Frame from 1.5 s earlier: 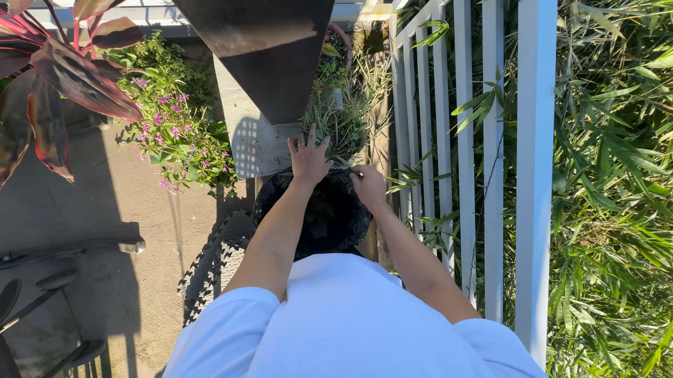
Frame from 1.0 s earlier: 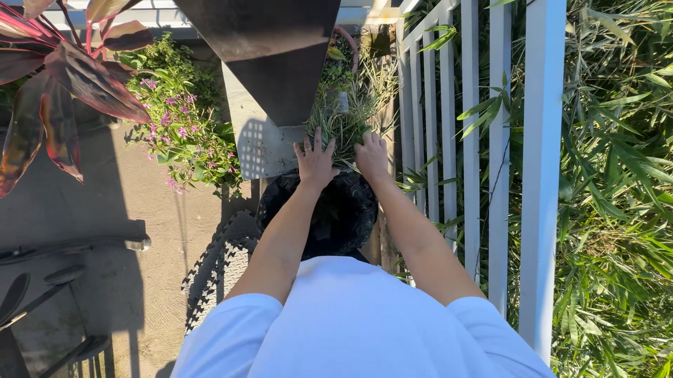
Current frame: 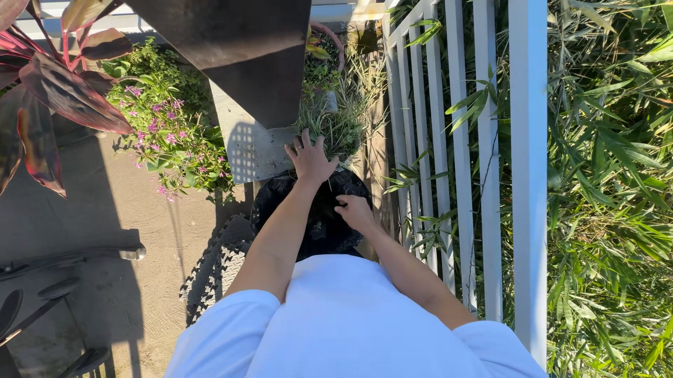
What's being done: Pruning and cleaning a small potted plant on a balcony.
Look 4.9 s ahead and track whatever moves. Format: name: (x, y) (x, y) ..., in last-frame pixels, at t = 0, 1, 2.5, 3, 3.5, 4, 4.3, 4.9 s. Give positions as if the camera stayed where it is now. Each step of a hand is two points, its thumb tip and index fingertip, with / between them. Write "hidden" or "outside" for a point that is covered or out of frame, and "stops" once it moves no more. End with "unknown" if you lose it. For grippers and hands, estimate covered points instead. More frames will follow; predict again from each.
bunch of dry leaves: hidden hidden hidden hidden (351, 186) (342, 177) (343, 176) (341, 160)
left hand: (336, 161)/(319, 138) (334, 149)/(318, 132) (311, 155)/(289, 136) (342, 188)/(350, 177) (343, 168)/(345, 173) (348, 174)/(346, 178) (337, 169)/(335, 162) (332, 175)/(327, 154)
right hand: (335, 210)/(337, 196) (342, 154)/(343, 140) (344, 147)/(349, 143) (352, 146)/(358, 142) (351, 190)/(354, 192) (339, 161)/(343, 158) (340, 154)/(343, 155) (341, 155)/(345, 154)

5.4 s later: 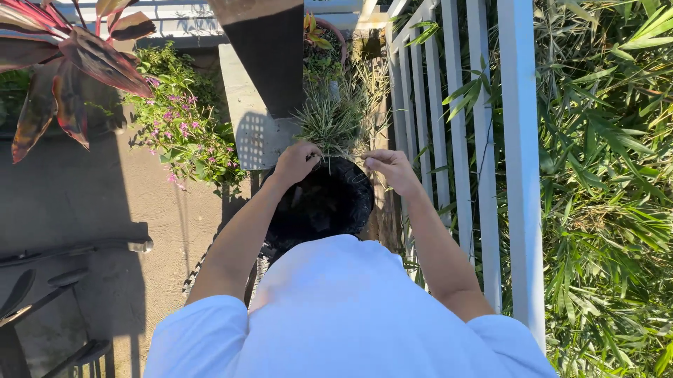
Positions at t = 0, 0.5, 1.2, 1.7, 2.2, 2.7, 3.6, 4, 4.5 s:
left hand: (318, 158)/(318, 154) (322, 162)/(320, 152) (333, 177)/(337, 157) (324, 169)/(331, 147) (323, 165)/(327, 156) (322, 163)/(324, 157) (331, 153)/(329, 150) (319, 151)/(325, 139) (325, 160)/(327, 137)
right hand: (368, 161)/(363, 157) (344, 190)/(341, 176) (355, 137)/(367, 130) (350, 137)/(353, 135) (352, 137)/(352, 137) (356, 129)/(353, 131) (349, 159)/(351, 152) (353, 133)/(348, 125) (351, 133)/(351, 135)

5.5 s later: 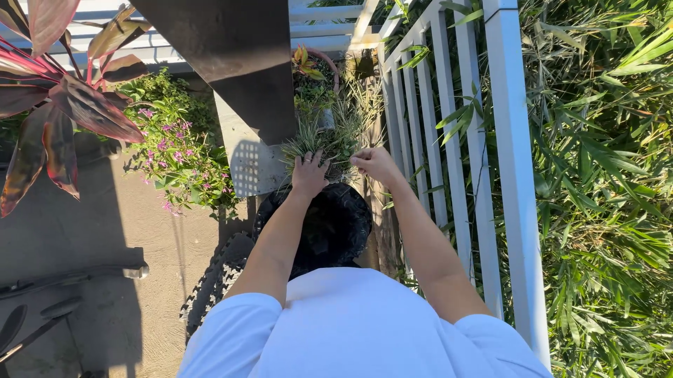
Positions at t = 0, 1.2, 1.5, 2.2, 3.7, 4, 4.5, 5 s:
left hand: (326, 184)/(327, 161) (322, 188)/(323, 158) (325, 189)/(323, 158) (325, 187)/(323, 158) (325, 187)/(323, 155) (333, 169)/(329, 153) (320, 166)/(306, 152) (315, 170)/(303, 154)
right hand: (351, 159)/(350, 161) (340, 155)/(342, 155) (339, 157)/(341, 157) (342, 157)/(345, 158) (332, 196)/(334, 207) (326, 223)/(325, 212) (334, 168)/(326, 159) (347, 162)/(345, 153)

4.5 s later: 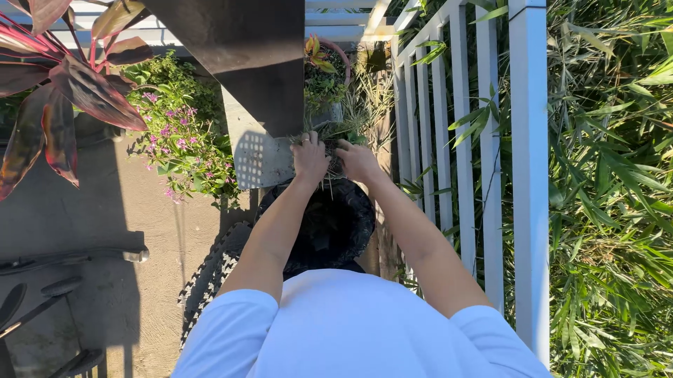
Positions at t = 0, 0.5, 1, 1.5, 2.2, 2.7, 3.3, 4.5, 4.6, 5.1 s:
thin dry leaf: hidden hidden hidden hidden (344, 146) (336, 123) (333, 177) hidden hidden hidden
left hand: (328, 160)/(314, 144) (323, 163)/(311, 146) (335, 176)/(310, 149) (333, 173)/(331, 144) (327, 166)/(329, 143) (326, 162)/(325, 139) (332, 162)/(319, 152) (340, 178)/(329, 140) stops
right hand: (342, 162)/(335, 153) (356, 157)/(354, 147) (344, 133)/(346, 132) (341, 144)/(348, 146) (343, 147)/(348, 150) (348, 122)/(349, 130) (339, 175)/(342, 172) (340, 133)/(345, 136) (340, 133)/(345, 137) (338, 134)/(338, 144)

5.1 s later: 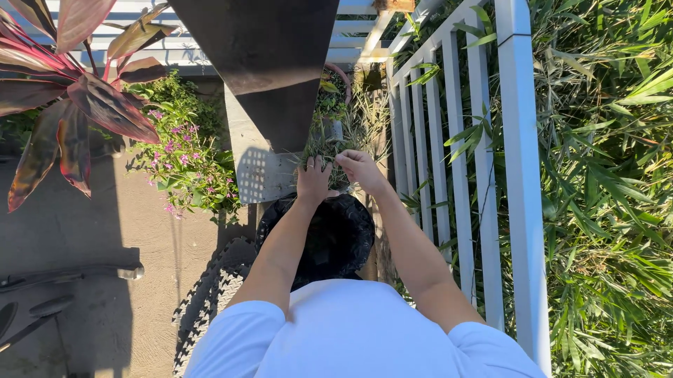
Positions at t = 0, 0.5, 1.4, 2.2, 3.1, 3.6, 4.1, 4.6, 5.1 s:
thin dry leaf: (332, 158) (337, 205) hidden hidden hidden hidden hidden hidden hidden
left hand: (337, 198)/(328, 161) (337, 171)/(326, 163) (341, 197)/(338, 168) (343, 202)/(333, 168) (340, 203)/(333, 169) (340, 197)/(332, 166) (340, 192)/(332, 164) (340, 206)/(333, 164) (339, 203)/(332, 164)
right hand: (338, 156)/(337, 165) (343, 212)/(345, 209) (356, 158)/(359, 160) (350, 162)/(355, 166) (355, 169)/(355, 173) (349, 164)/(351, 163) (349, 166)/(352, 166) (350, 157)/(350, 157) (354, 162)/(355, 162)

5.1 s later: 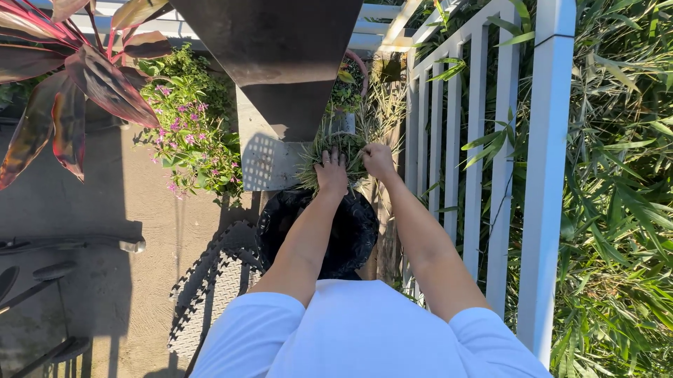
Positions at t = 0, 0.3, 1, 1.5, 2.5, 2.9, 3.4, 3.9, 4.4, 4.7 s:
small variegated leaf sprig: hidden hidden hidden hidden hidden (367, 150) (378, 169) (351, 206) hidden hidden
left hand: (345, 193)/(341, 153) (349, 194)/(345, 153) (331, 179)/(329, 158) (328, 164)/(326, 159) (334, 189)/(340, 165) (330, 188)/(340, 165) (324, 182)/(342, 162) (330, 195)/(340, 170) (330, 179)/(338, 163) (347, 187)/(352, 176)
right hand: (363, 152)/(365, 152) (364, 140)/(361, 144) (341, 229)/(338, 222) (362, 174)/(368, 162) (362, 159)/(360, 150) (365, 154)/(366, 146) (380, 170)/(378, 163) (356, 204)/(354, 198) (373, 163)/(375, 156) (356, 166)/(361, 149)

